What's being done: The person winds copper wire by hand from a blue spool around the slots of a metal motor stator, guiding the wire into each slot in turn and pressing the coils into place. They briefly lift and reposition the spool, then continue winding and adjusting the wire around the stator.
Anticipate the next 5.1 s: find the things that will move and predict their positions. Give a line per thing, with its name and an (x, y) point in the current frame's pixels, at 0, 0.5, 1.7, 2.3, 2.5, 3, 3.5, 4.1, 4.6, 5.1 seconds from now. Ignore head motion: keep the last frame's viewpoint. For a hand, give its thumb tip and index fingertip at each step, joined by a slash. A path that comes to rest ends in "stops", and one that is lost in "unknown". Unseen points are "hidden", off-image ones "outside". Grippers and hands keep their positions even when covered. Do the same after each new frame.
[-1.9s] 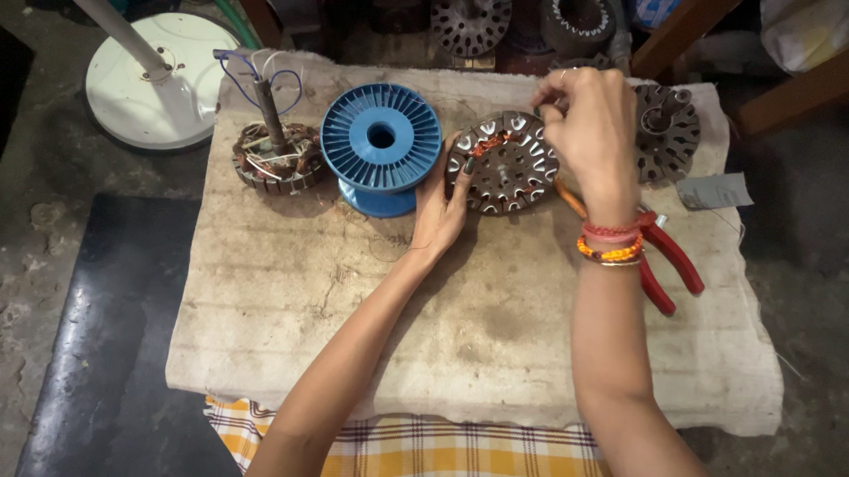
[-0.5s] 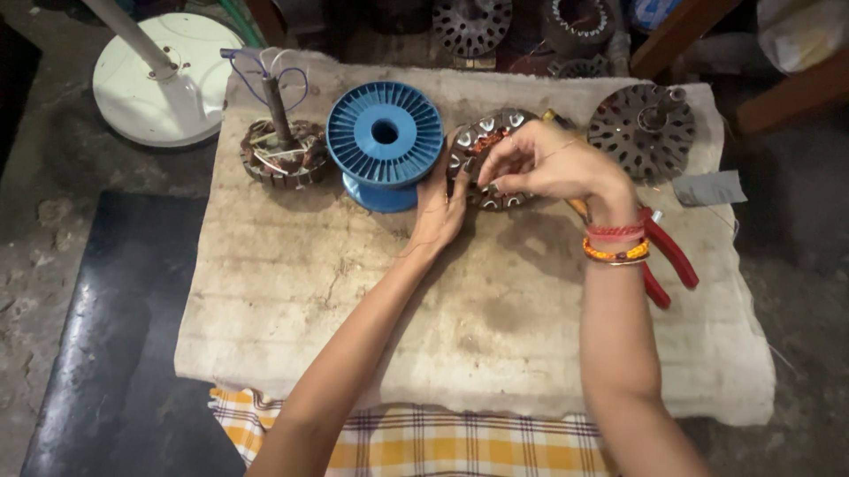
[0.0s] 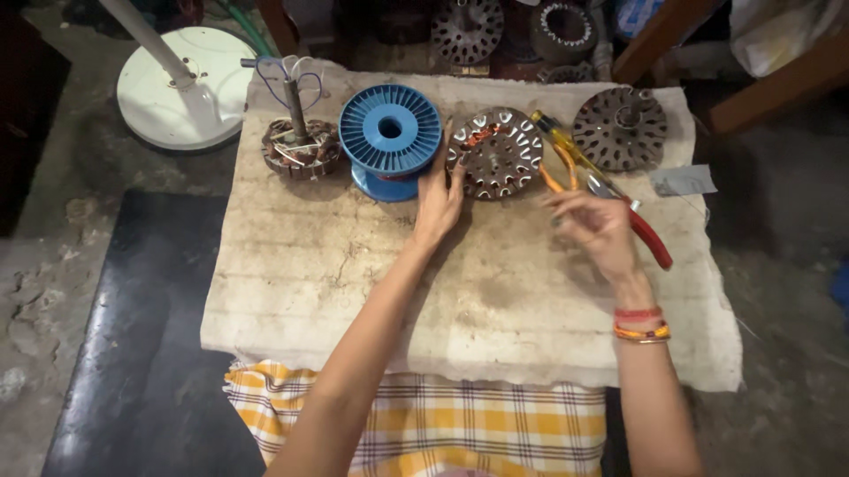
blue spool of copper wire: (390, 136) (390, 136) (389, 182) (390, 188) stops
thin copper wire strand: (552, 215) (686, 190) (502, 160) (515, 132) (527, 119) (511, 93) (491, 109) (504, 115) (492, 122) (495, 165)
left hand: (464, 156)/(448, 113) (364, 189)/(347, 166) (378, 208)/(368, 189) (380, 218)/(369, 199) (382, 221)/(370, 201) (383, 225)/(369, 202) (383, 225)/(368, 202) (384, 230)/(381, 219) stops
right hand: (557, 223)/(555, 213) (684, 194)/(669, 161) (496, 155)/(503, 143) (516, 132)/(511, 119) (529, 118)/(524, 104) (512, 92)/(511, 83) (495, 115)/(492, 106) (510, 120)/(510, 109) (495, 126)/(499, 109) (504, 165)/(499, 151)

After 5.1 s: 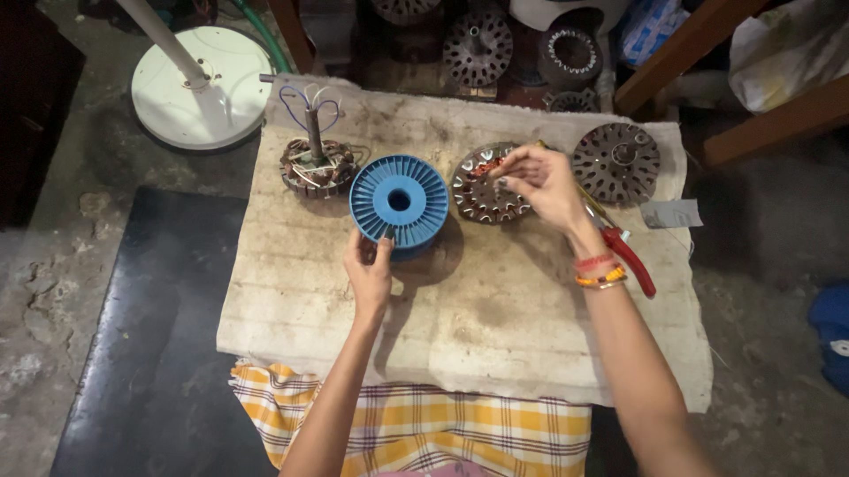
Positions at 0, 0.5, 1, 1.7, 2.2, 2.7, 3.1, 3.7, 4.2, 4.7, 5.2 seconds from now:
blue spool of copper wire: (399, 204) (397, 201) (397, 198) (410, 148) (417, 187) (420, 179) (396, 196) (416, 262) (391, 180) (417, 238) (379, 162)
thin copper wire strand: (496, 179) hidden hidden (440, 244) (517, 195) (476, 223) (446, 243) (453, 210) (439, 235) (460, 189) (436, 236)
left hand: (388, 236)/(382, 222) (396, 224)/(386, 206) (367, 202)/(383, 193) (349, 169)/(376, 148) (363, 176)/(388, 168) (395, 193)/(413, 185) (350, 194)/(356, 190) (381, 213)/(398, 210) (344, 191)/(352, 181) (378, 191)/(394, 192) (348, 187)/(357, 169)
right hand: (505, 180)/(501, 166) (663, 157)/(675, 147) (611, 224)/(669, 154) (441, 249)/(440, 213) (517, 194)/(531, 155) (457, 202)/(470, 172) (452, 243)/(460, 229) (452, 202)/(476, 187) (441, 236)/(454, 219) (459, 186)/(480, 166) (441, 234)/(446, 221)

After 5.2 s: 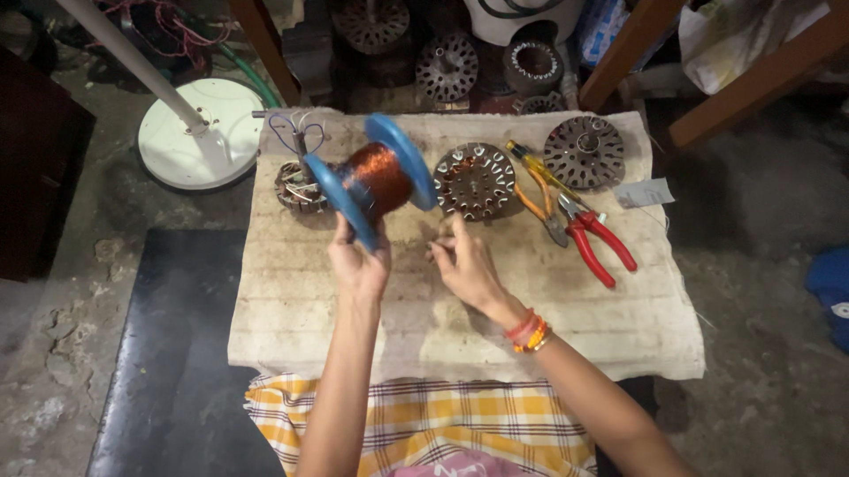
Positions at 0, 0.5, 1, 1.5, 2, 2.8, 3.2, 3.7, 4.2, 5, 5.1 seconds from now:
blue spool of copper wire: (370, 182) (395, 243) (414, 267) (391, 236) (426, 246) (373, 217) (378, 224) (358, 211) (399, 236) (339, 202) (337, 192)
thin copper wire strand: (431, 245) (454, 244) (447, 217) (480, 172) (513, 143) hidden hidden hidden (474, 247) (470, 254) (474, 247)
left hand: (343, 208)/(351, 191) (361, 215)/(368, 214) (377, 223)/(391, 220) (369, 214)/(388, 205) (392, 216)/(408, 208) (361, 225)/(370, 210) (364, 226)/(372, 214) (352, 226)/(360, 210) (355, 216)/(364, 211) (330, 210)/(339, 194) (329, 210)/(337, 192)
right hand: (435, 242)/(438, 229) (462, 241)/(462, 216) (444, 219)/(449, 191) (479, 168)/(482, 148) (516, 129)/(514, 90) (496, 230)/(492, 189) (527, 172)/(524, 129) (491, 258)/(483, 212) (476, 244)/(477, 193) (472, 252)/(470, 210) (475, 267)/(469, 227)

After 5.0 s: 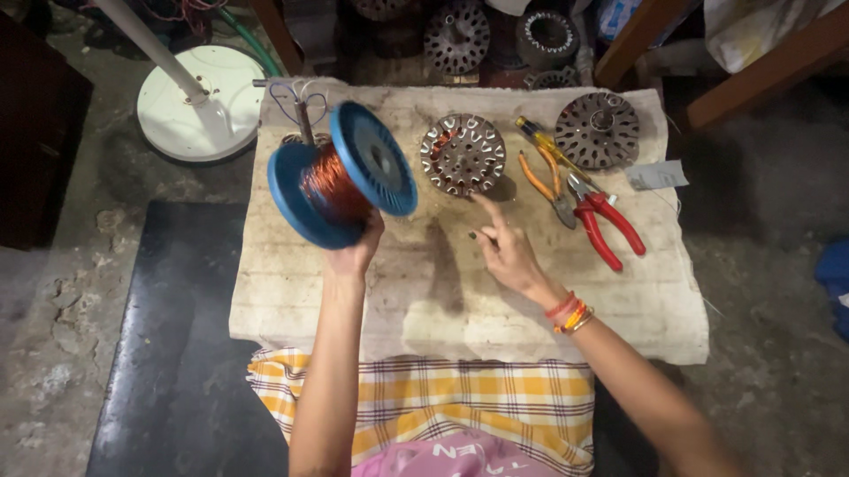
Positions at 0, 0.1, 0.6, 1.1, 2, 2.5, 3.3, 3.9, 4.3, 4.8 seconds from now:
blue spool of copper wire: (342, 178) (340, 168) (415, 210) (409, 232) (417, 239) (401, 197) (392, 176) (385, 197) stops
thin copper wire strand: (474, 235) (479, 228) (510, 184) (488, 190) (452, 200) (456, 184) (426, 190) (450, 108) (459, 125) (453, 119)
left hand: (333, 186)/(342, 170) (332, 186)/(341, 167) (358, 182)/(374, 177) (389, 190)/(405, 180) (388, 187)/(400, 191) (368, 178)/(382, 171) (357, 186)/(360, 184) (343, 182)/(347, 181) (451, 260)/(449, 241) (486, 205)/(457, 179)
right hand: (476, 232)/(475, 189) (478, 248)/(474, 207) (512, 179)/(521, 141) (461, 199)/(458, 153) (459, 201)/(467, 159) (442, 193)/(448, 159) (442, 212)/(426, 185) (455, 127)/(443, 94) (464, 124)/(474, 64) (464, 123)/(469, 59)

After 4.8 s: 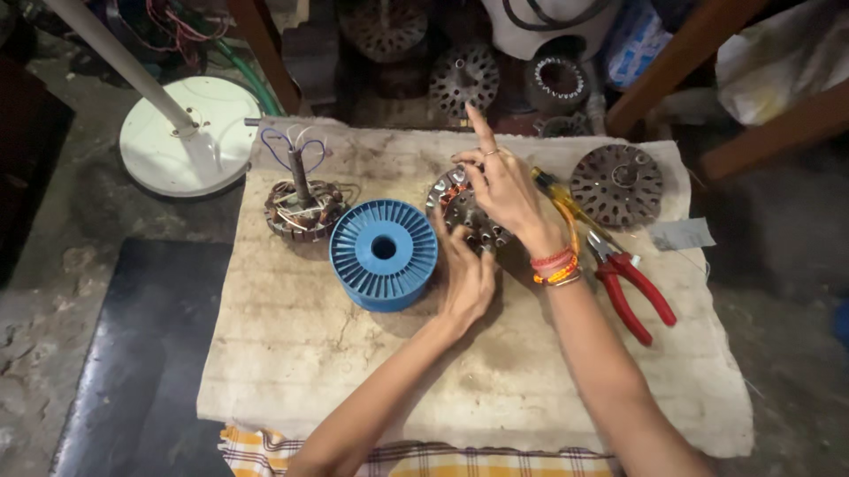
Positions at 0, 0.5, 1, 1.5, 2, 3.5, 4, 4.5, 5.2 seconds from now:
metal stator with white slot liners and copper coils: (466, 208) (488, 218) stops
thin copper wire strand: (456, 160) (472, 165) (488, 164) (490, 161) (487, 167) (517, 157) (495, 144) (476, 164) (519, 177)
left hand: (488, 249)/(459, 221) (481, 232)/(450, 194) (474, 225)/(455, 194) (469, 223)/(450, 192) (470, 217)/(450, 196) stops
right hand: (468, 164)/(476, 101) (480, 166)/(480, 101) (494, 164)/(495, 95) (496, 163)/(498, 95) (497, 168)/(495, 101) (522, 157)/(513, 106) (505, 142)/(508, 89) (475, 168)/(481, 105) (524, 177)/(510, 121)

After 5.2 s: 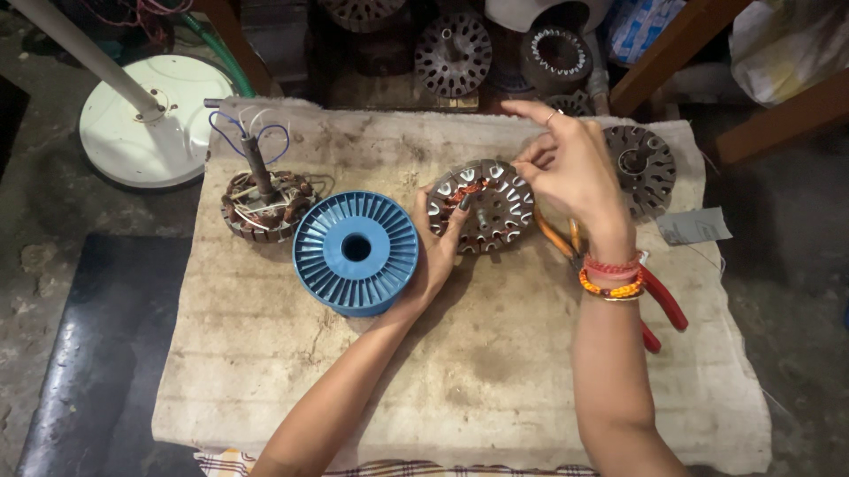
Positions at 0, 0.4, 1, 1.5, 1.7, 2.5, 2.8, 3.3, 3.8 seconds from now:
thin copper wire strand: (515, 163) (517, 152) (478, 139) (494, 141) (467, 152) (520, 144) (497, 128) (480, 130) (483, 139)
right hand: (519, 164)/(504, 101) (526, 147)/(518, 88) (482, 135)/(500, 81) (499, 135)/(528, 90) (475, 147)/(492, 82) (528, 142)/(533, 61) (508, 131)/(529, 53) (484, 131)/(508, 66) (484, 146)/(508, 61)

